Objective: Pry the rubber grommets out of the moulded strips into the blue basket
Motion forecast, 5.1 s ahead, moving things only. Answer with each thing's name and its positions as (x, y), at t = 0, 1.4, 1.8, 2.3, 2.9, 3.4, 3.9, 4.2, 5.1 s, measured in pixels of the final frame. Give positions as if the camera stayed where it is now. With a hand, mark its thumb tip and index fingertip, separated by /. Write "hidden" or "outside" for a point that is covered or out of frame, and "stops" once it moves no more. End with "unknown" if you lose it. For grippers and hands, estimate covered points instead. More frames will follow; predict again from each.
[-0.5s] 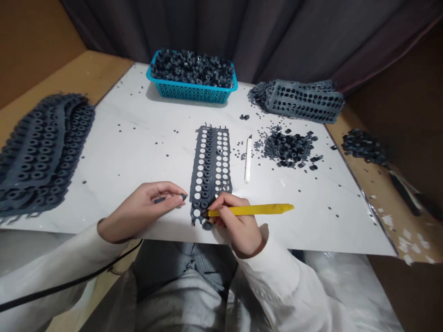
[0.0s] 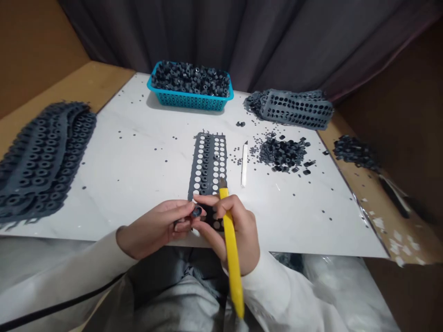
yellow craft knife: (232, 249) (232, 227) (250, 229) (238, 201) (233, 201) stops
black rubber grommet: (197, 212) (198, 229) stops
left hand: (196, 202)/(197, 217) (190, 209)/(196, 205) (192, 212)/(195, 206) (193, 212)/(195, 208) (194, 212)/(196, 209) (194, 211)/(193, 211) (192, 203)/(193, 207) (190, 202)/(192, 203) (196, 199)/(194, 204)
right hand: (198, 222)/(218, 222) (212, 207)/(225, 207) (221, 198)/(215, 190) (209, 196)/(206, 207) stops

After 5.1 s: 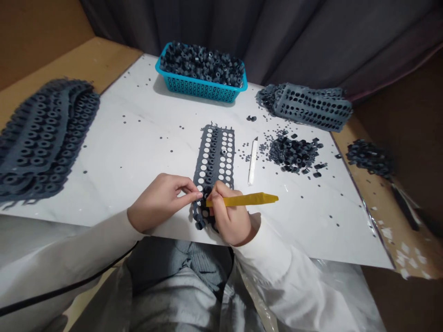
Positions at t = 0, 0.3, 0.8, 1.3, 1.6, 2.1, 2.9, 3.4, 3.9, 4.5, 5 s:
yellow craft knife: (243, 200) (261, 197) (255, 203) (250, 205) (264, 202) (254, 199) (254, 191) (246, 189) (265, 187) (249, 173) (247, 177)
handful of black rubber grommets: hidden hidden hidden hidden (177, 178) (186, 183) (198, 189) (195, 181) (193, 173) (199, 176) hidden
left hand: (202, 193)/(199, 197) (201, 192)/(201, 195) (207, 208)/(208, 204) (208, 200)/(205, 206) (199, 177)/(204, 175) (209, 197)/(206, 200) (210, 193)/(216, 193) (210, 186)/(209, 191) (208, 179)/(209, 181) (206, 181)/(212, 180) (210, 181)/(205, 192)
right hand: (215, 192)/(213, 205) (227, 191)/(222, 204) (224, 197)/(223, 209) (224, 197)/(227, 209) (232, 191)/(227, 203) (228, 189)/(223, 202) (228, 182)/(223, 193) (226, 182)/(223, 193) (237, 178)/(231, 188) (225, 172)/(222, 181) (226, 171)/(227, 182)

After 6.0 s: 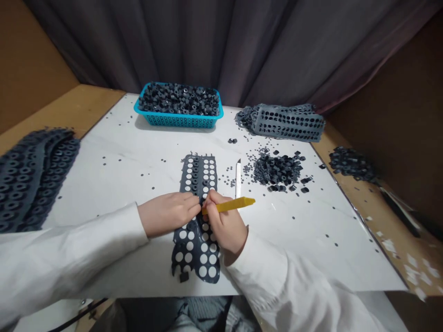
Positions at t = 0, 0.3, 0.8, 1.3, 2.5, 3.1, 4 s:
yellow craft knife: (229, 206) (231, 199) (229, 194) (225, 190) (221, 193) stops
handful of black rubber grommets: hidden (168, 183) (162, 167) (156, 150) hidden hidden hidden
left hand: (193, 210)/(192, 217) (183, 185)/(184, 189) (195, 204)/(198, 203) (175, 152)/(174, 157) (194, 86)/(194, 90) (201, 86)/(195, 89) (199, 84)/(191, 87)
right hand: (209, 200)/(208, 212) (211, 196)/(207, 207) (209, 192)/(207, 202) stops

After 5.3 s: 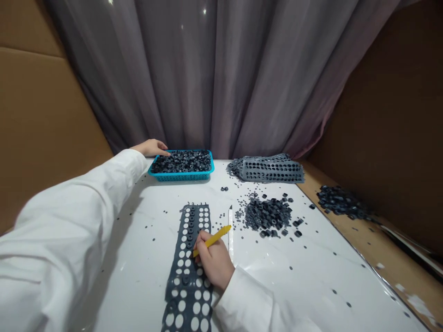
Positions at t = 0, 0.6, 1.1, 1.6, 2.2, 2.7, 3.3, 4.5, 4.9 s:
yellow craft knife: (212, 240) (216, 236) (218, 230) (210, 234) (218, 229) (218, 227) (215, 226) (219, 216) (216, 217)
handful of black rubber grommets: hidden hidden hidden hidden (177, 216) (184, 227) (180, 224) (182, 214) (183, 221)
left hand: (170, 155)/(168, 151) (159, 159)/(160, 158) (186, 247)/(189, 244) (190, 247)/(190, 251) (179, 211)/(178, 215) (185, 222)/(191, 227) (179, 228)/(187, 223) (182, 219)/(188, 213) (190, 223)/(196, 225)
right hand: (200, 241)/(198, 251) (202, 236)/(199, 244) (202, 232)/(203, 239) (201, 234)/(199, 242) (204, 228)/(204, 236) (203, 225)/(204, 234) (203, 227)/(203, 234) (205, 216)/(206, 224) (203, 218)/(204, 226)

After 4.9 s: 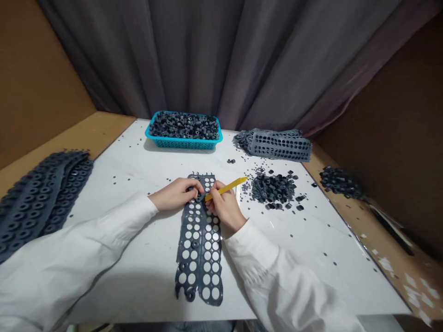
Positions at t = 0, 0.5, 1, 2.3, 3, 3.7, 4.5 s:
yellow craft knife: (226, 188) (224, 190) (230, 181) (236, 198) (275, 183) (229, 190) (229, 194)
handful of black rubber grommets: (190, 190) (193, 187) (196, 184) (195, 188) (196, 188) (192, 183) (200, 184)
left hand: (198, 192)/(204, 195) (203, 201)/(202, 206) (201, 181)/(199, 186) (198, 174)/(207, 185) (198, 179)/(205, 183) (194, 178)/(205, 179) (200, 183)/(208, 183)
right hand: (212, 189)/(213, 196) (212, 190)/(213, 197) (215, 181)/(216, 187) (224, 180)/(234, 181) (269, 165)/(272, 166) (216, 175)/(216, 177) (207, 183)/(215, 181)

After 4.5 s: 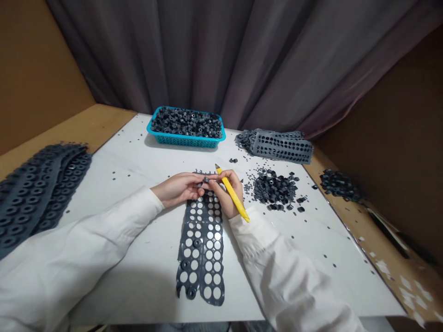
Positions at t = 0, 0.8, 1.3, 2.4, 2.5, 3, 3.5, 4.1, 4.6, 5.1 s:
yellow craft knife: (233, 194) (310, 180) (232, 183) (222, 186) (222, 185) (232, 183) (231, 179) (227, 177) (231, 176) (227, 174)
handful of black rubber grommets: (204, 183) (194, 188) (195, 189) hidden hidden hidden hidden hidden (192, 165) hidden
left hand: (203, 181)/(212, 182) (198, 192)/(205, 190) (199, 195)/(201, 191) (199, 191)/(201, 194) (200, 190)/(202, 194) (196, 170)/(196, 171) (201, 188)/(204, 187) (199, 187)/(197, 192) (197, 163)/(195, 167) (201, 182)/(203, 182)
right hand: (210, 181)/(219, 180) (285, 161)/(285, 163) (220, 176)/(215, 188) (210, 179)/(212, 190) (211, 179)/(212, 190) (219, 174)/(216, 187) (218, 173)/(214, 184) (216, 173)/(215, 184) (218, 170)/(215, 181) (216, 169)/(213, 180)

